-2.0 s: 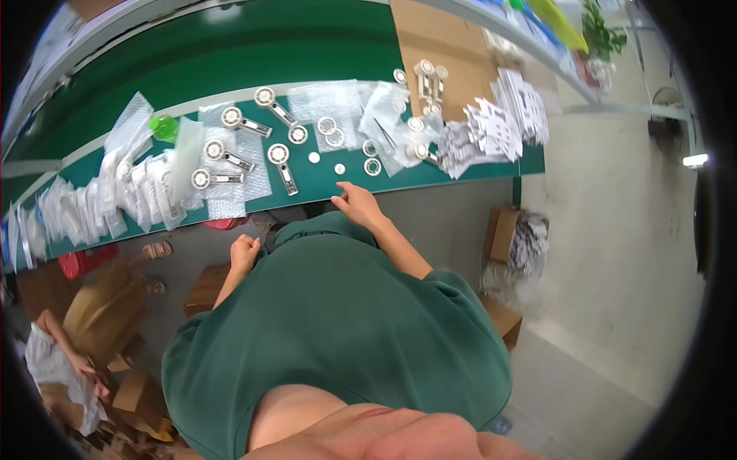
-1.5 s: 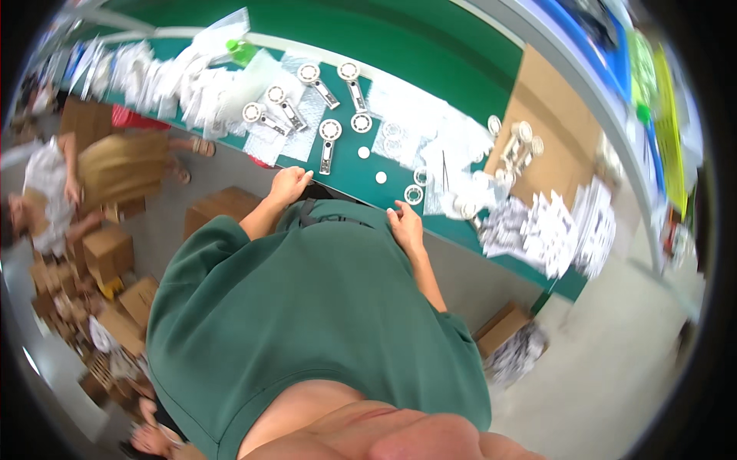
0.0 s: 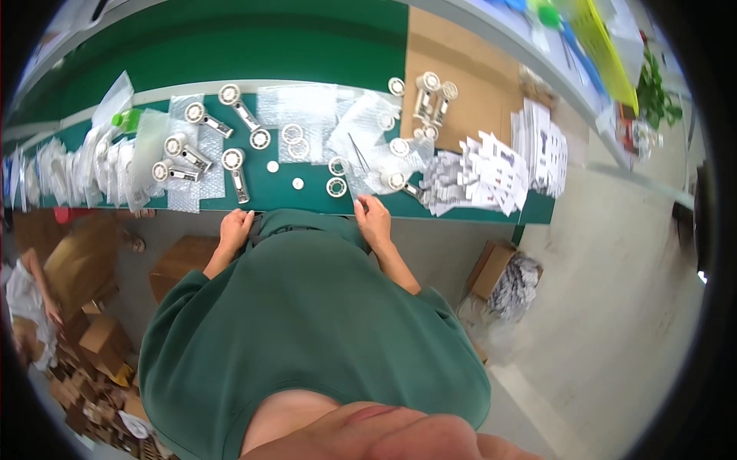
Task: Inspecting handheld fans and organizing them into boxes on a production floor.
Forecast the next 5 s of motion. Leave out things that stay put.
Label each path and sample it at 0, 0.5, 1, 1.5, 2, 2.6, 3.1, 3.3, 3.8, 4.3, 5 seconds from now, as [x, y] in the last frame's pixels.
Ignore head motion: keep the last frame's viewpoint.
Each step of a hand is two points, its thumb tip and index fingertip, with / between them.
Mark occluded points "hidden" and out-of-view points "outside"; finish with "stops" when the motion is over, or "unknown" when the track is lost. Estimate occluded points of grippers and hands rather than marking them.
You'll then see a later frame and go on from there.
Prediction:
white handheld fan: [404, 186] [404, 186] [400, 182] [397, 179] [380, 188] [317, 224] [366, 185] [401, 180] [411, 163] [478, 100] hidden
left hand: [250, 212]/[245, 220] [244, 234]/[241, 233] [249, 230]/[241, 241] [260, 244]/[258, 226] [269, 223]/[263, 200] [328, 243]/[311, 184] [290, 224]/[274, 192] [269, 243]/[255, 224] [257, 265]/[249, 259] [275, 292]/[271, 292] [327, 281]/[327, 281]
right hand: [357, 202]/[360, 197] [376, 198]/[379, 197] [385, 186]/[406, 171] [388, 184]/[404, 168] [390, 197]/[402, 165] [333, 238]/[332, 187] [367, 192]/[377, 172] [397, 180]/[412, 170] [427, 151]/[431, 145] [481, 80]/[483, 91] [389, 71]/[387, 61]

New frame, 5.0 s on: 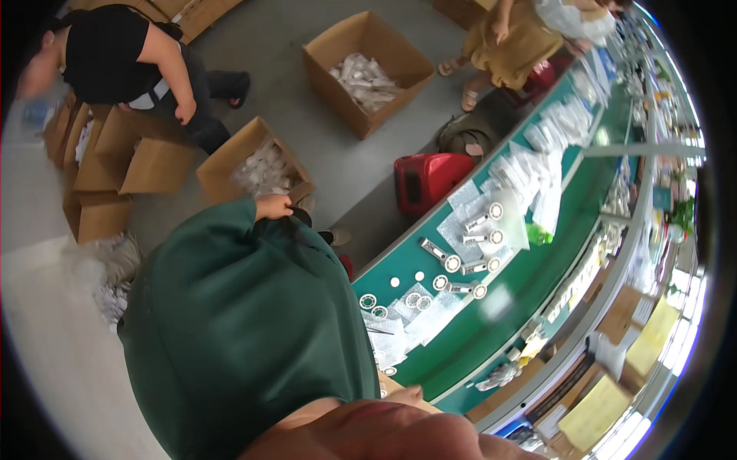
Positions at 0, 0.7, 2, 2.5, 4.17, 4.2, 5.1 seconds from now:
white handheld fan: hidden hidden hidden hidden [376, 62] [380, 64] [433, 54]
bubble wrap pouch: hidden hidden hidden hidden [380, 45] [385, 47] [502, 120]
left hand: [293, 212]/[288, 206] [266, 211]/[268, 207] [310, 119]/[303, 116] [309, 120]/[303, 119] [391, 75]/[379, 95] [392, 75]/[380, 95] [411, 41]/[420, 69]
right hand: [415, 382]/[418, 382] [381, 62]/[402, 53] [337, 101]/[345, 97] [338, 104]/[351, 102] [401, 34]/[408, 36] [408, 36]/[415, 39] [534, 183]/[523, 191]

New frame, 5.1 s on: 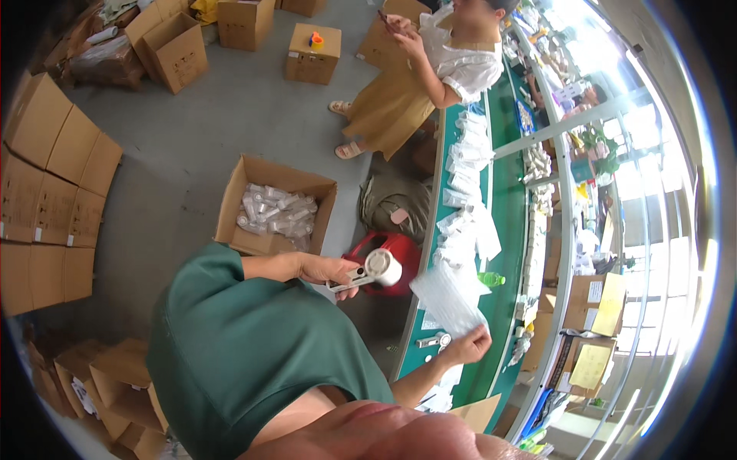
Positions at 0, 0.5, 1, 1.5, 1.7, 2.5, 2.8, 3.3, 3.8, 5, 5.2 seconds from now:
white handheld fan: [371, 273] [357, 260] [353, 268] [381, 298] [396, 304] [421, 307] [419, 315] [400, 309] [377, 295] [134, 223] [133, 192]
bubble wrap pouch: [449, 301] [385, 278] [358, 295] [378, 321] [392, 323] [424, 326] [424, 326] [424, 326] [424, 326] hidden hidden
white handheld fan: [434, 340] [434, 340] [434, 340] [434, 340] [434, 340] [444, 358] [430, 346] [434, 345] [430, 344] hidden hidden
left hand: [351, 282]/[365, 285] [350, 280]/[363, 271] [340, 282]/[347, 281] [368, 308]/[372, 305] [386, 313]/[389, 310] [417, 319]/[417, 316] [416, 328]/[414, 322] [388, 321]/[388, 308] [373, 309]/[367, 279] [138, 227]/[135, 214] [137, 197]/[133, 188]
right hand: [484, 327]/[478, 329] [392, 311]/[398, 312] [352, 328]/[350, 328] [360, 346]/[359, 345] [379, 347]/[375, 346] [424, 358]/[428, 360] [412, 352]/[421, 351] [419, 345]/[436, 342] [381, 299]/[393, 283] [140, 219]/[139, 201] [137, 190]/[140, 174]

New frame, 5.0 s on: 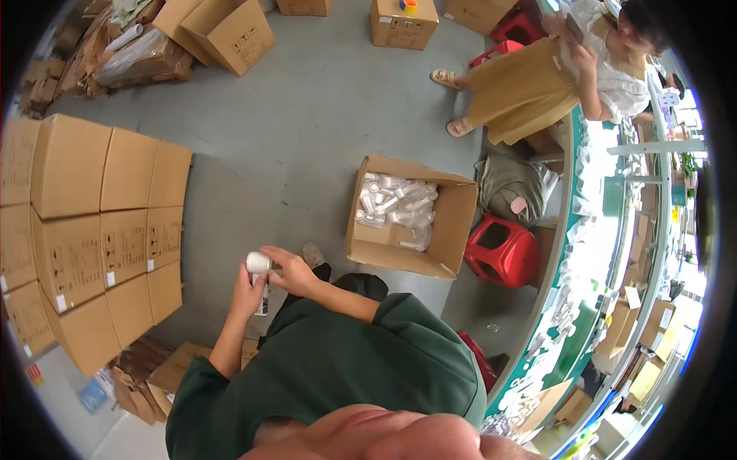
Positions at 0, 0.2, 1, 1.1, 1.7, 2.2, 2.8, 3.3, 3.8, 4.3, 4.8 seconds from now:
white handheld fan: [260, 274] [247, 235] [326, 99] [328, 95] [340, 92] [340, 90] [332, 89] outside outside outside outside
left hand: [264, 274]/[254, 256] [252, 238]/[241, 224] [328, 102]/[320, 96] [331, 96]/[324, 90] [342, 94]/[339, 87] [342, 90]/[339, 85] [335, 86]/[332, 79] outside outside outside outside
right hand: [271, 272]/[263, 250] [256, 235]/[252, 213] [333, 102]/[335, 95] [334, 100]/[337, 94] [345, 95]/[349, 95] [344, 95]/[348, 95] [339, 94]/[343, 94] outside outside outside outside

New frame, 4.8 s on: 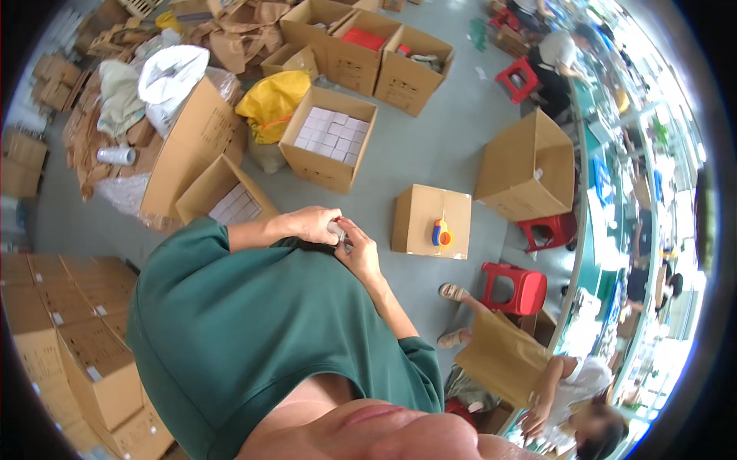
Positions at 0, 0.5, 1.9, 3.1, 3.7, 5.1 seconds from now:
white handheld fan: [336, 231] [337, 221] [348, 342] [415, 446] outside outside
left hand: [335, 240]/[339, 221] [338, 234]/[337, 217] [346, 342]/[358, 337] [400, 440]/[404, 439] outside outside
right hand: [342, 243]/[340, 220] [339, 236]/[337, 216] [346, 340]/[357, 344] [401, 451]/[409, 454] outside outside

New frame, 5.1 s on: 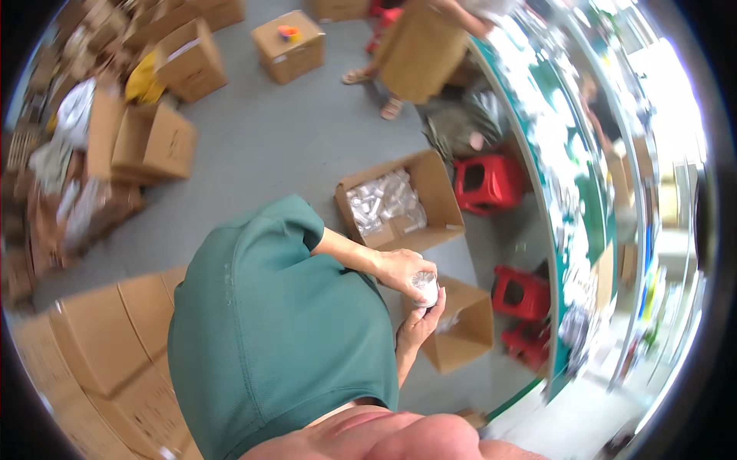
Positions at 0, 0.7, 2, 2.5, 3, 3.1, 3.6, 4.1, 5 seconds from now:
white handheld fan: [424, 289] [329, 266] [195, 53] [185, 22] [177, 11] [179, 13] [198, 4] outside outside
left hand: [418, 302]/[427, 280] [338, 263]/[337, 246] [191, 42]/[202, 46] [176, 21]/[186, 19] [170, 11]/[178, 12] [173, 14]/[179, 14] [194, 8]/[195, 15] outside/[189, 5] outside
right hand: [423, 306]/[443, 288] [342, 277]/[344, 250] [202, 45]/[200, 33] [188, 16]/[180, 13] outside outside [209, 2]/outside outside outside

